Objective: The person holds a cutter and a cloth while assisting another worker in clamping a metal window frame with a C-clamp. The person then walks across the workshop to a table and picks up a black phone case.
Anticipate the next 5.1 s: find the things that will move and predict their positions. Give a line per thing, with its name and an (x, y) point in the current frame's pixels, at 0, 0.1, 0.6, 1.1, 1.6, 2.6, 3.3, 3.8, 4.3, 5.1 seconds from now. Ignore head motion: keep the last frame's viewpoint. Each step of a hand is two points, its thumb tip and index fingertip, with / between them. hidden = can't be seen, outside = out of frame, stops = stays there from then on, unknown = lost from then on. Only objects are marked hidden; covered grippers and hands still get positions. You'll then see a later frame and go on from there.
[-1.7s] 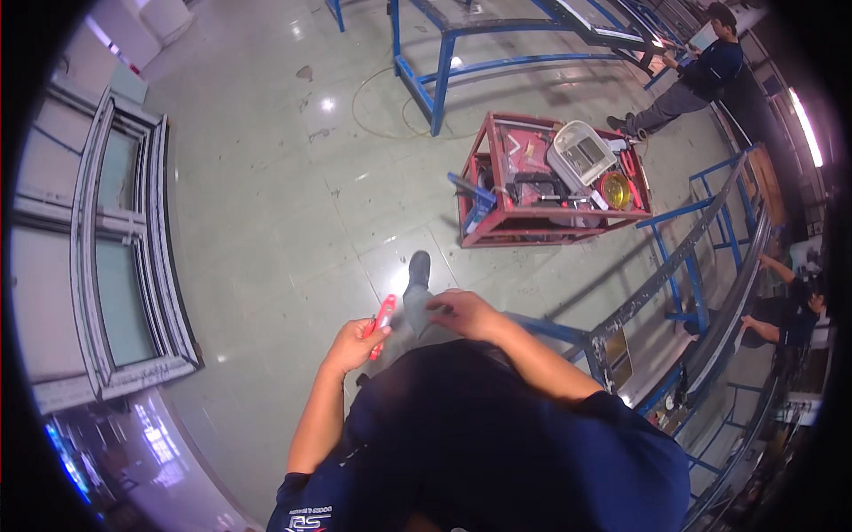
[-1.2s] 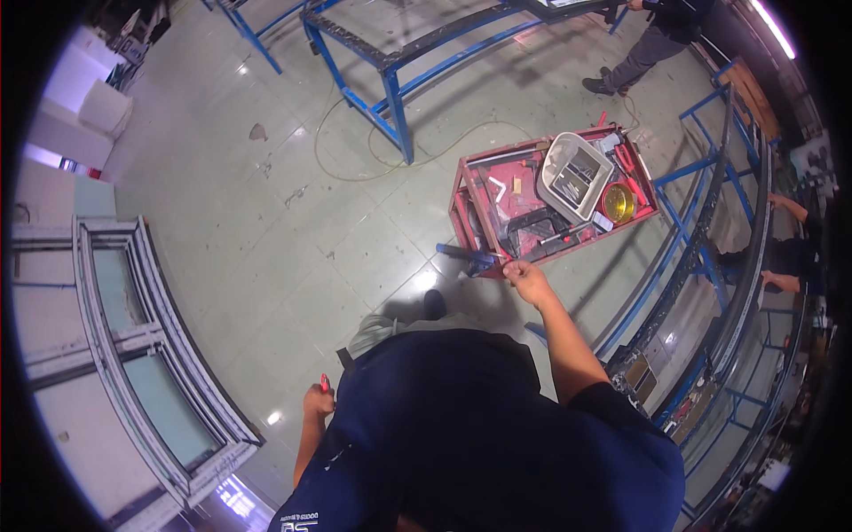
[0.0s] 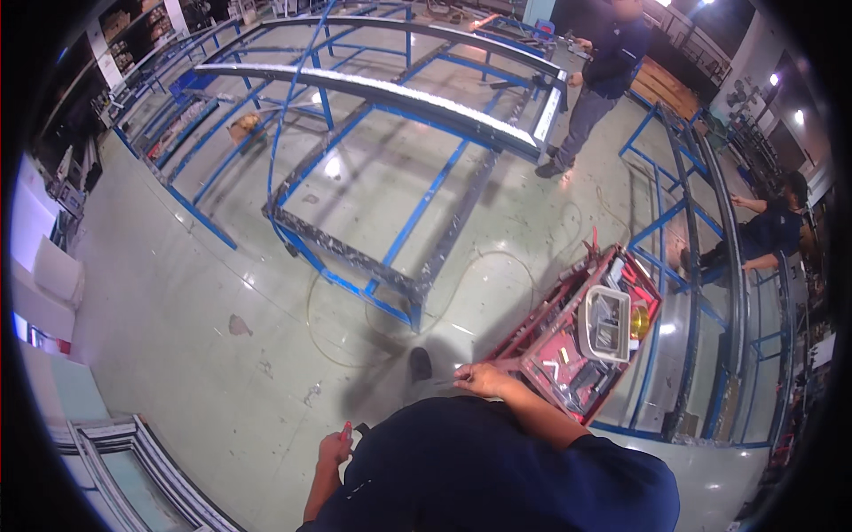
red plastic blade case: (346, 431) (341, 425) (319, 399) hidden hidden hidden hidden (312, 382) stops
left hand: (350, 439)/(343, 442) (346, 427)/(339, 431) (325, 403)/(319, 412) (312, 392)/(306, 400) (307, 390)/(304, 395) unknown
right hand: (455, 384)/(458, 373) (441, 365)/(443, 355) (410, 300)/(412, 297) (412, 280)/(418, 293) stops

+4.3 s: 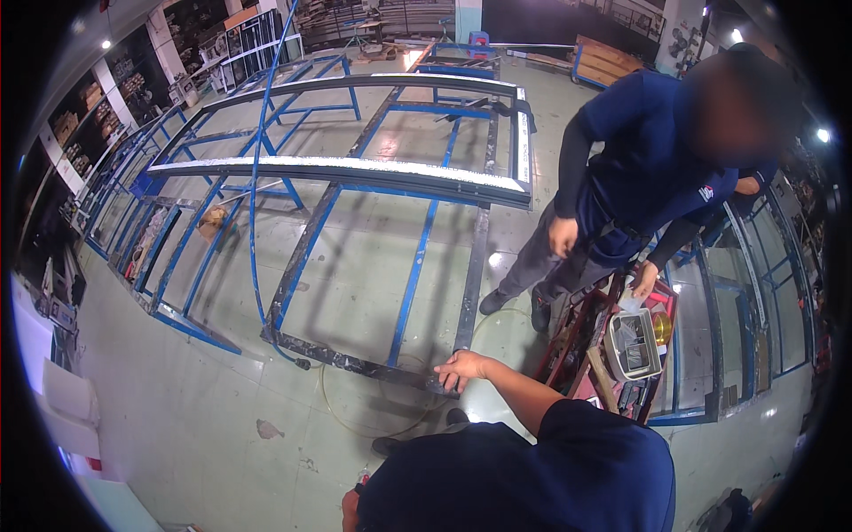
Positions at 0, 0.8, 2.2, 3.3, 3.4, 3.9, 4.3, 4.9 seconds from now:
red plastic blade case: (362, 479) (363, 479) (369, 487) (347, 415) (347, 411) (351, 359) (369, 352) (367, 355)
left hand: (368, 490)/(363, 492) (367, 490)/(364, 494) (375, 494)/(370, 497) (365, 426)/(353, 423) (363, 419)/(351, 416) (369, 353)/(357, 355) (381, 356)/(365, 354) (381, 358)/(365, 356)
right hand: (435, 369)/(442, 381) (435, 368)/(443, 380) (435, 369)/(443, 380) (447, 338)/(448, 341) (447, 322)/(445, 326) (438, 275)/(449, 277) stops

